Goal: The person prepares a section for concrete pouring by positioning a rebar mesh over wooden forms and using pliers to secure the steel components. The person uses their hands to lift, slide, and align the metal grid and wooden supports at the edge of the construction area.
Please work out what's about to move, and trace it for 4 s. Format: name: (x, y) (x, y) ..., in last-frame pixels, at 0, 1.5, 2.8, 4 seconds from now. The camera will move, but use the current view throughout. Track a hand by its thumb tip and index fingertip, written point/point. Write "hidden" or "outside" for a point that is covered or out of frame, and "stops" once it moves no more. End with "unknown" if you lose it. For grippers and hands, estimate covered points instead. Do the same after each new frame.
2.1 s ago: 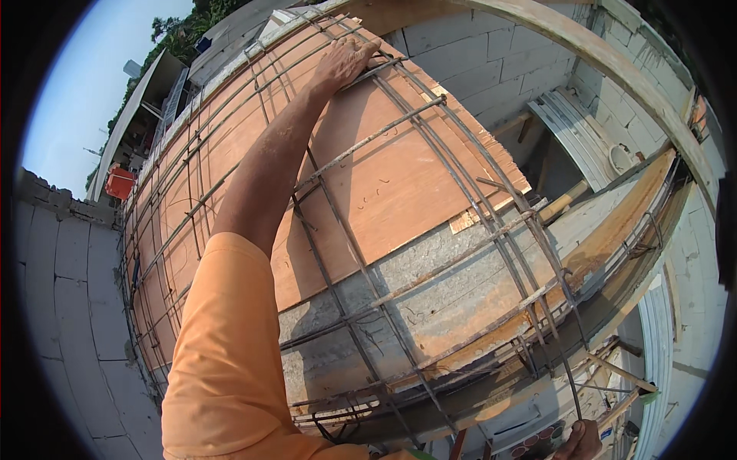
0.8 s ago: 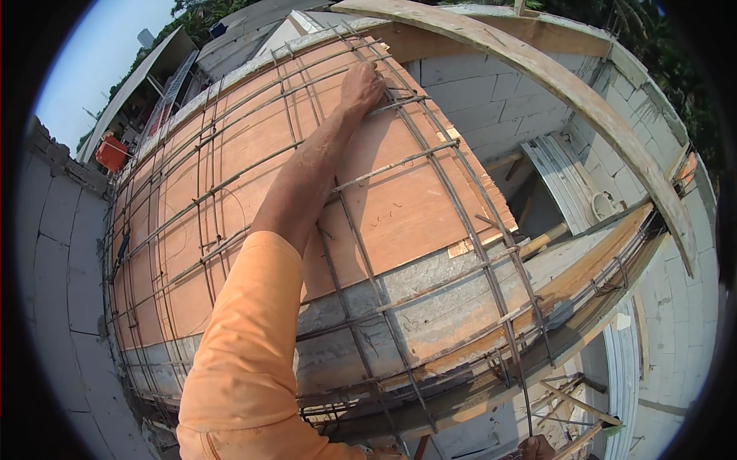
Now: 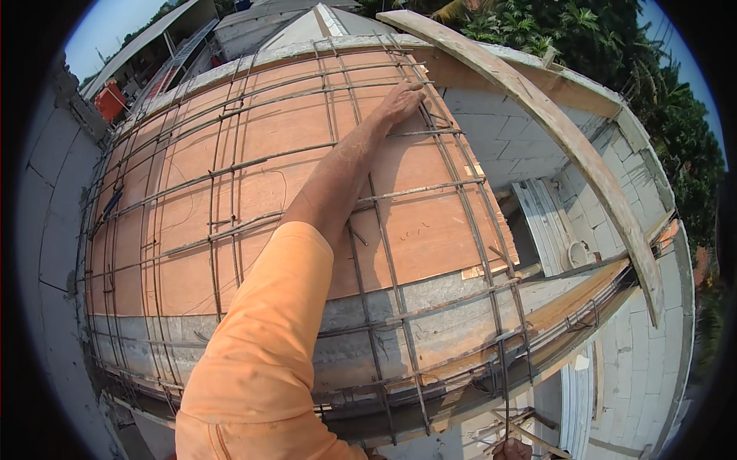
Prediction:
long steel rebar rod: (479, 247) (476, 264) (475, 266) (458, 266)
left hand: (427, 93)/(427, 91) (417, 88)/(416, 72) (416, 97)/(409, 84) (406, 93)/(397, 89)
right hand: (507, 437)/(497, 446) (514, 430)/(520, 427) (512, 418)/(512, 424) (489, 449)/(484, 449)

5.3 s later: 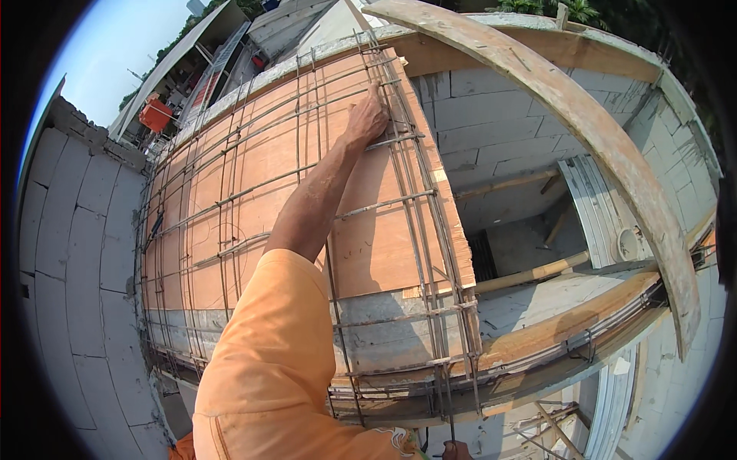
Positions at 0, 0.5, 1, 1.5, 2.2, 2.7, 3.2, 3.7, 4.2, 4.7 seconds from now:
long steel rebar rod: (418, 262) (422, 265) (424, 261) (432, 263) (413, 275) (390, 257) (390, 236) (381, 224) (404, 236) (400, 222)
left hand: (381, 103)/(375, 81) (381, 94)/(371, 79) (367, 80)/(358, 80) (378, 83)/(352, 80) (364, 74)/(352, 68) (357, 78)/(348, 73) (367, 74)/(360, 70) (348, 74)/(354, 73) (374, 87)/(365, 68) (373, 80)/(376, 83)
right hand: (447, 448)/(443, 443) (455, 432)/(453, 433) (442, 434)/(446, 428) (456, 434)/(459, 427) (470, 433)/(474, 426) (509, 415)/(504, 399) (507, 401)/(500, 394) (483, 411)/(510, 390) (472, 372)/(496, 366) (466, 427)/(500, 412)

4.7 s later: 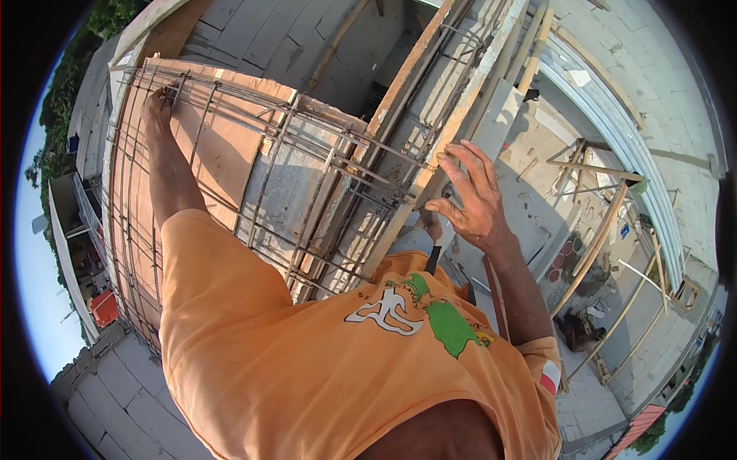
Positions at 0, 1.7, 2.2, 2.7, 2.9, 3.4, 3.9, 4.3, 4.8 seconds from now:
long steel rebar rod: (264, 132) (263, 145) (239, 169) stops
thin tie wire: (177, 271) (177, 271) (177, 271) (177, 271) (177, 271) (177, 271) (177, 271) (177, 271) (206, 284)
left hand: (156, 88)/(160, 86) (156, 89)/(150, 92) (166, 98)/(146, 99) (272, 205)/(233, 194) (274, 206)/(234, 195) (275, 204)/(243, 192) (275, 197)/(243, 189) (193, 249)/(167, 265) (203, 328)/(204, 334)
right hand: (434, 193)/(446, 151) (426, 176)/(441, 137) (436, 145)/(446, 105) (264, 131)/(250, 88) (237, 127)/(234, 80) (236, 110)/(244, 85) (225, 115)/(222, 69) (225, 109)/(221, 67) (222, 113)/(216, 72)

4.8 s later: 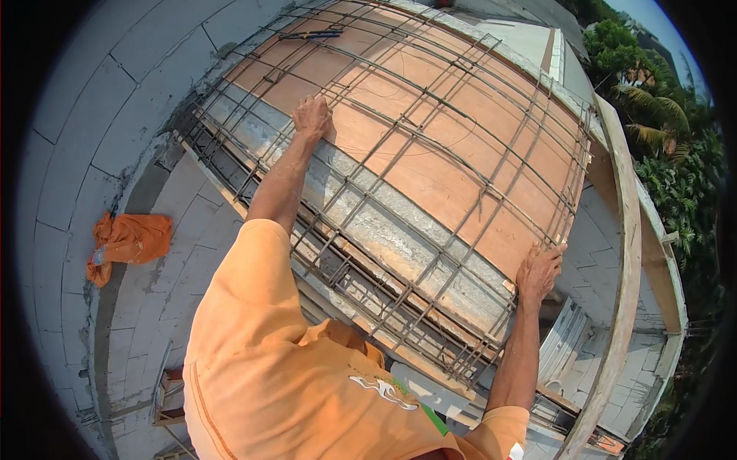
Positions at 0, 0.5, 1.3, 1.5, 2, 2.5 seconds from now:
thin tie wire: (368, 124) (273, 97) (427, 70) (505, 126) (427, 194) (365, 144)
left hand: (325, 103)/(317, 100) (215, 63)/(222, 66) (382, 64)/(385, 56) (471, 164)/(473, 147) (465, 290)/(479, 279) (410, 228)/(419, 216)
right hand: (536, 239)/(564, 242) (536, 243)/(564, 243) (534, 242)/(564, 242) (565, 239)/(582, 239) (607, 332)/(605, 308) (636, 407)/(644, 383)

